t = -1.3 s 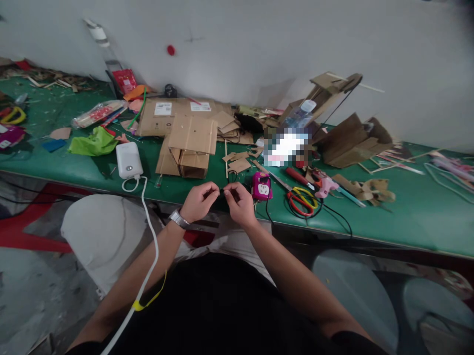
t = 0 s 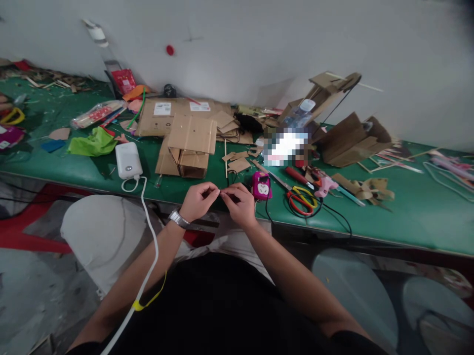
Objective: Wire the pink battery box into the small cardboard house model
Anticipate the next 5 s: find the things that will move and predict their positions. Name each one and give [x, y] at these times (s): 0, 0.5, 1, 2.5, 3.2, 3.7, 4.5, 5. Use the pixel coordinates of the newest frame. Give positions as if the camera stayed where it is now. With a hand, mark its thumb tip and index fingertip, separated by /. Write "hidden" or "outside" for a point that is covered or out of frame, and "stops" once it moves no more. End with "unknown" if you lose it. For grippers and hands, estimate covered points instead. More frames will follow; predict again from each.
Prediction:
thin black wire: [225, 188] [225, 187] [225, 187] [225, 189] [223, 190] [216, 187] [209, 192] [214, 198]
left hand: [218, 190]/[217, 196] [217, 190]/[216, 195] [219, 190]/[217, 194] [217, 190]/[216, 194] [215, 188]/[214, 192] [205, 176]/[202, 181] [192, 171]/[190, 174] [201, 170]/[219, 174]
right hand: [222, 192]/[220, 193] [223, 191]/[221, 193] [222, 193]/[221, 195] [226, 192]/[225, 194] [221, 193]/[223, 197] [221, 195]/[224, 198] [221, 192]/[221, 198] [212, 203]/[216, 185]

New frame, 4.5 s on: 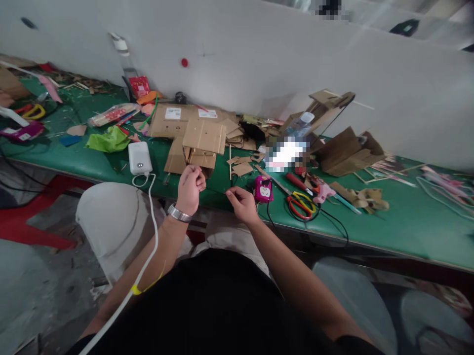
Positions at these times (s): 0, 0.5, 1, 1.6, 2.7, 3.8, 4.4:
thin black wire: [216, 190] [219, 196] [222, 194] [227, 191] [219, 193] [231, 196] [227, 193]
left hand: [202, 170]/[200, 172] [210, 168]/[225, 174] [208, 170]/[226, 182] [224, 192]/[223, 189] [208, 183]/[206, 180] [226, 197]/[230, 199] [226, 193]/[225, 184]
right hand: [227, 190]/[226, 197] [218, 201]/[221, 185] [220, 196]/[217, 194] [233, 188]/[233, 193] [225, 192]/[223, 197] [236, 196]/[237, 202] [226, 203]/[229, 210]

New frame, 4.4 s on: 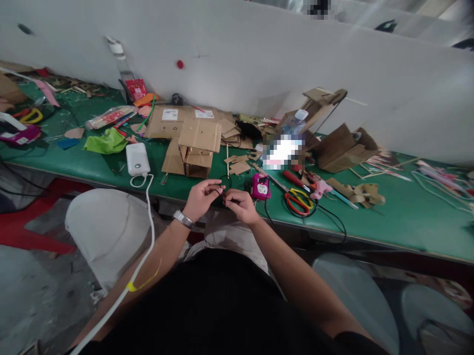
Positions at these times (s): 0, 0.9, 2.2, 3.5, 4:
thin black wire: [224, 190] [224, 181] stops
left hand: [223, 190]/[222, 182] [218, 193]/[217, 182] [214, 187]/[213, 176] [212, 184]/[210, 178] [215, 188]/[215, 182]
right hand: [224, 201]/[227, 208] [224, 194]/[225, 200] [221, 192]/[219, 196] [219, 193]/[217, 196] [220, 192]/[217, 192]

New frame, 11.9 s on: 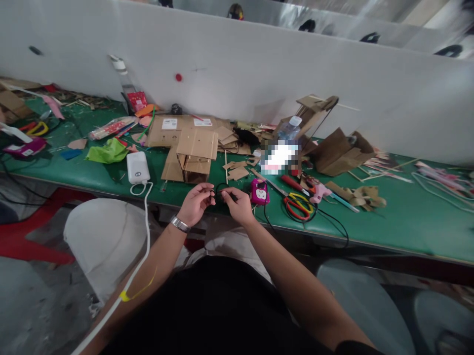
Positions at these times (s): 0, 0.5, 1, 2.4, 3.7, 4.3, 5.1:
left hand: [212, 193]/[212, 187] [213, 194]/[214, 188] [211, 192]/[213, 188] [217, 197]/[215, 189] [216, 196]/[214, 191] [220, 198]/[218, 196] [218, 195]/[214, 194]
right hand: [222, 191]/[220, 193] [217, 197]/[216, 198] [222, 192]/[221, 195] [218, 201]/[217, 201] [222, 195]/[223, 198] [221, 196]/[223, 199] [211, 207]/[219, 196]

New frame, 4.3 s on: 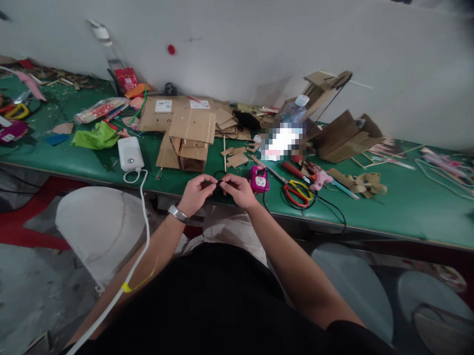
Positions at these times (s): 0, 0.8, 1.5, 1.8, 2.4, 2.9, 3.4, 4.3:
left hand: [218, 186]/[216, 183] [216, 182]/[212, 181] [218, 186]/[216, 185] [217, 184]/[215, 183] [215, 182]/[212, 182] [206, 175]/[203, 176] stops
right hand: [220, 183]/[222, 186] [209, 194]/[218, 184] [211, 191]/[215, 171] [219, 182]/[219, 171] [216, 184]/[219, 187] [223, 179]/[225, 184] [224, 179]/[226, 184] [222, 180]/[221, 178]

